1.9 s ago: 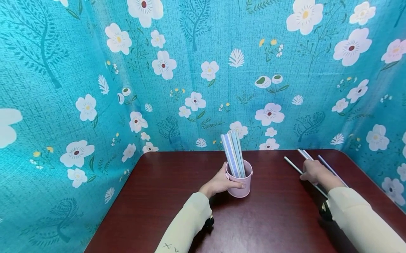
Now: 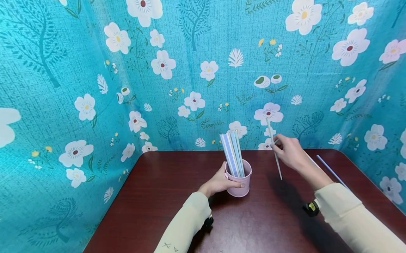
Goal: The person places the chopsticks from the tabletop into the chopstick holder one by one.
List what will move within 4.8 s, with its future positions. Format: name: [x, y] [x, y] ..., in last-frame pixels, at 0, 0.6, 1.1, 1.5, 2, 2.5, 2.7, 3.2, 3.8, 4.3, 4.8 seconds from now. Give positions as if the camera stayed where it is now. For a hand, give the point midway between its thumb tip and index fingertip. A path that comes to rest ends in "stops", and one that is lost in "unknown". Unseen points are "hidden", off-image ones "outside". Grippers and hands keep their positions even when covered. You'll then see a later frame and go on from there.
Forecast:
pale green chopstick: [275, 149] [263, 137] [256, 136] [256, 133] [253, 143] [248, 151] [246, 154] [245, 156] stops
right hand: [276, 143] [266, 136] [259, 133] [259, 132] [256, 140] [250, 149] [249, 151] [247, 155] [246, 155] [257, 151] [282, 156]

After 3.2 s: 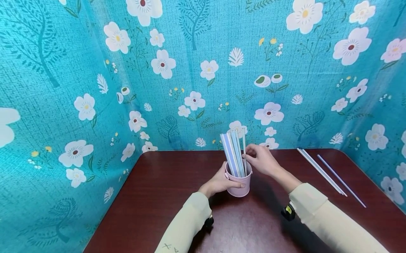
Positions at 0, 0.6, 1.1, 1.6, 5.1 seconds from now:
right hand: [247, 155] [246, 154] [258, 151] [282, 156] unknown

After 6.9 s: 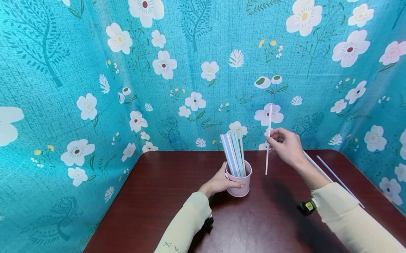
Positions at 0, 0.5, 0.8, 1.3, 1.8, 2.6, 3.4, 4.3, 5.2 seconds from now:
pale pink chopstick: [269, 139] [260, 134] [256, 135] [252, 142] [250, 147] [246, 155] stops
right hand: [271, 137] [264, 133] [258, 135] [254, 142] [253, 145] [249, 154] [251, 156] [311, 164] [322, 173]

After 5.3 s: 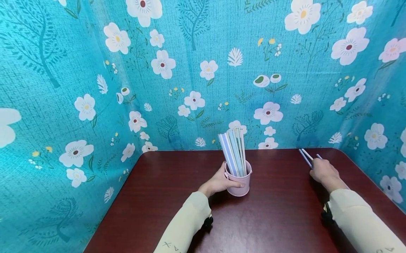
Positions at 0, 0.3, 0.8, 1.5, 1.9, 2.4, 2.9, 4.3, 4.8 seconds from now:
light blue chopstick: [316, 173] [311, 174] [304, 174] [302, 179] [303, 180] [300, 175] [277, 154] [252, 141] [245, 157]

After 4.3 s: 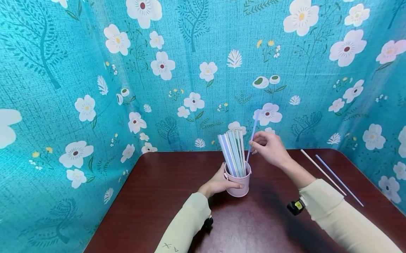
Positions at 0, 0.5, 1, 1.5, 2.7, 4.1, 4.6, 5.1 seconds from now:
light blue chopstick: [251, 142] [244, 157] [244, 157] [239, 156] stops
pale pink chopstick: [324, 172] [324, 172] [324, 172] [324, 172] [324, 172] hidden [310, 177] [306, 180]
right hand: [254, 143] [248, 157] [248, 159] [257, 152] [318, 168] unknown

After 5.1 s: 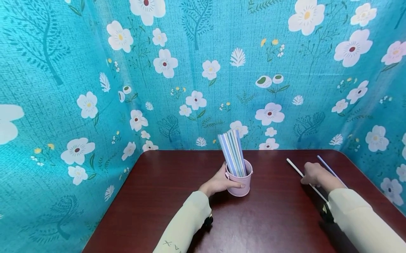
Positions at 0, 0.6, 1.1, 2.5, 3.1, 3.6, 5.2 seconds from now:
pale pink chopstick: [308, 181] [287, 157] [269, 143] [244, 156] stops
right hand: [310, 181] [288, 153] [272, 140] [247, 159] [249, 160] [282, 149] unknown

